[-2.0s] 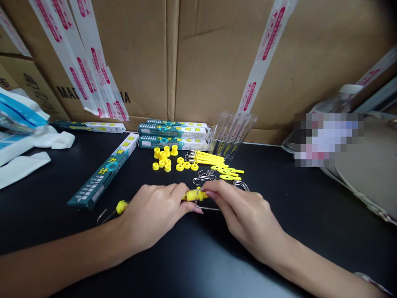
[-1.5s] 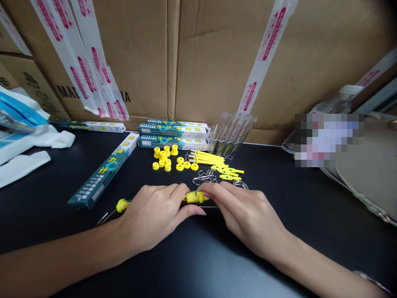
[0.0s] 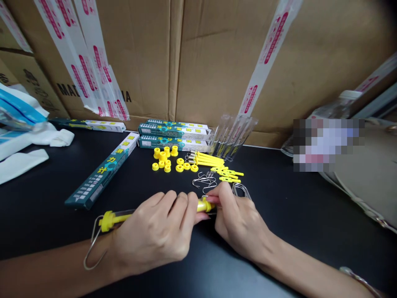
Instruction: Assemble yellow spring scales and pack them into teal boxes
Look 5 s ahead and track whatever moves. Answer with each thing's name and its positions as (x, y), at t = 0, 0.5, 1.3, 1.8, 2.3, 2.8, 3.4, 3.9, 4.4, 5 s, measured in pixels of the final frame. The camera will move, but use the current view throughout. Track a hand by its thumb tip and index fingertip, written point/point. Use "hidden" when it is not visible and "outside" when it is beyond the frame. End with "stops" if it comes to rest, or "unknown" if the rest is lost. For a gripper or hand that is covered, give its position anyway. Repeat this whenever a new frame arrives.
yellow spring scale: (158, 214) (158, 212) (161, 203) (157, 207) (158, 207) (160, 206) (157, 209) (156, 204) (158, 204) (160, 205)
left hand: (203, 212)/(196, 196) (202, 215)/(195, 197) (200, 208)/(194, 192) (190, 203)/(192, 193) (191, 203)/(187, 200) (184, 191)/(182, 202) (186, 200)/(180, 209) (186, 197)/(178, 205) (185, 194)/(185, 190) (189, 198)/(186, 200)
right hand: (223, 200)/(209, 203) (220, 202)/(208, 206) (207, 198)/(201, 203) (199, 207)/(201, 202) (197, 208)/(200, 202) (199, 215)/(199, 199) (201, 208)/(195, 200) (196, 208)/(193, 194) (202, 199)/(194, 197) (199, 199)/(199, 190)

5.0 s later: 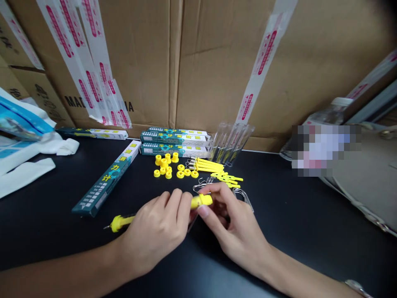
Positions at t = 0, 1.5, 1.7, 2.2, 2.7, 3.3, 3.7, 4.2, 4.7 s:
yellow spring scale: (163, 212) (176, 199) (184, 198) (202, 191) (199, 189) (191, 179) (196, 171) (196, 162) (193, 171)
left hand: (190, 205)/(187, 206) (188, 201)/(198, 184) (189, 199)/(196, 180) (194, 200)/(183, 201) (189, 199)/(178, 199) (158, 171)/(159, 171) (150, 166)/(173, 158) (160, 163)/(160, 153) (154, 166)/(155, 161)
right hand: (199, 206)/(199, 196) (196, 209)/(194, 191) (198, 207)/(197, 190) (222, 184)/(212, 180) (226, 180)/(215, 179) (228, 187)/(214, 179) (234, 169)/(225, 160) (241, 161)/(236, 162) (237, 166)/(234, 168)

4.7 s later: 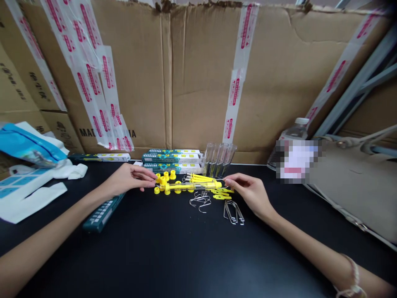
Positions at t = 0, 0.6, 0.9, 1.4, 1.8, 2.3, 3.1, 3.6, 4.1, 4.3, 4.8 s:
yellow spring scale: (189, 186) (190, 185) (189, 184) (192, 181) (190, 186) (189, 187) (183, 169) (188, 170) (192, 179) (191, 177) (188, 179)
clear plastic tube: (228, 161) (228, 161) (228, 161) (228, 161) (228, 161) (228, 161) (243, 177) (255, 162) (243, 160) (246, 162) (244, 165)
left hand: (156, 183)/(156, 179) (156, 182)/(157, 178) (154, 182)/(154, 179) (142, 175)/(140, 174) (158, 177)/(152, 180) (170, 196)/(162, 185) (160, 180)/(170, 170) (168, 192)/(176, 175) (174, 201)/(183, 183) (172, 201)/(180, 182) (175, 206)/(184, 187)
right hand: (226, 179)/(225, 181) (225, 178)/(224, 181) (223, 181)/(223, 183) (231, 182)/(231, 183) (224, 182)/(224, 183) (220, 183)/(218, 185) (248, 180)/(249, 177) (247, 166)/(244, 168) (245, 165)/(240, 159) (249, 164)/(252, 154) (248, 163)/(247, 153)

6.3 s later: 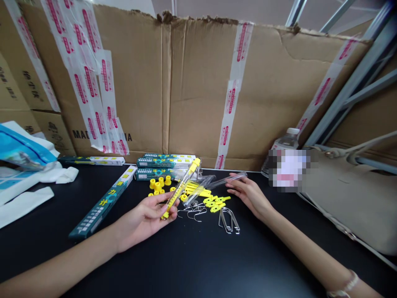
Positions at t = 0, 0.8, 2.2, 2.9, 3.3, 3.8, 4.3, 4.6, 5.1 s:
yellow spring scale: (182, 187) (182, 187) (182, 188) (182, 188) (181, 186) (176, 183) (177, 182) (174, 182) (169, 178)
clear plastic tube: (228, 180) (239, 174) (218, 167) stops
clear plastic tube: (196, 194) (196, 194) (200, 204) (251, 161) (226, 168) stops
clear plastic tube: hidden hidden hidden (195, 190) (195, 190) (195, 190) (192, 191) (192, 191) (209, 164)
left hand: (168, 216)/(179, 195) (169, 214)/(178, 194) (170, 215)/(179, 194) (170, 215)/(179, 194) (169, 212)/(177, 192) (165, 210)/(173, 187) (167, 208)/(173, 188) (169, 208)/(174, 188) (166, 207)/(170, 185)
right hand: (229, 180)/(230, 175) (240, 172)/(241, 166) (218, 197)/(206, 190) (241, 173)/(241, 168) (223, 180)/(223, 177) (226, 180)/(233, 176) (201, 191)/(193, 185) (198, 190)/(194, 190) (227, 172)/(219, 158)

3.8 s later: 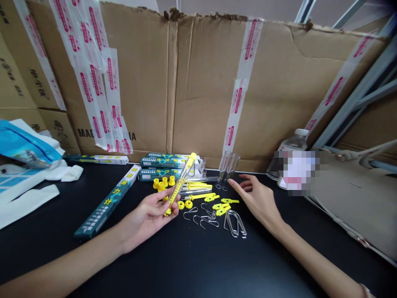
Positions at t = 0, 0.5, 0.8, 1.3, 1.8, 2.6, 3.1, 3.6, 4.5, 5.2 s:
yellow spring scale: (181, 183) (182, 182) (179, 183) (175, 179) (172, 185) (161, 187) (161, 188) (160, 189) (164, 191) (171, 196)
clear plastic tube: (198, 190) (197, 192) (196, 192) (215, 165) (246, 171) (239, 171) stops
clear plastic tube: (207, 179) (207, 179) (207, 179) (207, 179) (207, 179) (207, 179) (201, 173) (196, 167) (253, 176) (247, 173)
left hand: (170, 211)/(178, 188) (172, 209)/(178, 189) (174, 209)/(179, 189) (171, 207)/(175, 185) (161, 212)/(171, 191) (167, 186)/(167, 194) (169, 187)/(168, 194) (169, 188)/(169, 195) (172, 190)/(175, 199) (179, 197)/(182, 204)
right hand: (231, 181)/(238, 177) (206, 192)/(198, 186) (202, 190)/(199, 190) (233, 173)/(226, 159) (238, 176)/(238, 178) (234, 184)/(232, 180) unknown

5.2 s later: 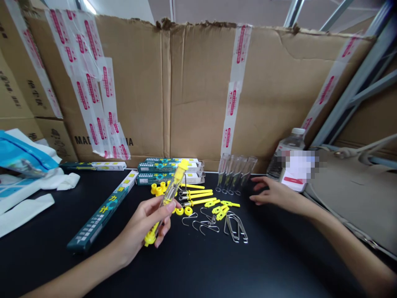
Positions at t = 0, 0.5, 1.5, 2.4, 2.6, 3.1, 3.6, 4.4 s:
yellow spring scale: (167, 201) (189, 229) (197, 205) (214, 185) (214, 185) (215, 184) (208, 181) (208, 178)
teal and white box: (169, 166) (169, 166) (171, 167) (159, 182) (159, 198) (157, 216) (158, 225) (154, 222)
left hand: (176, 202)/(180, 210) (194, 243)/(190, 241) (168, 171)/(171, 169) (160, 189)/(156, 180) (160, 206)/(159, 189) (157, 223)/(161, 210) (165, 232)/(163, 211) (160, 224)/(157, 228)
right hand: (250, 197)/(247, 183) (211, 215)/(200, 208) (219, 213)/(216, 219) (234, 198)/(234, 219) (235, 196)/(235, 218) (229, 192)/(228, 210) (227, 195)/(215, 205) (218, 204)/(209, 207)

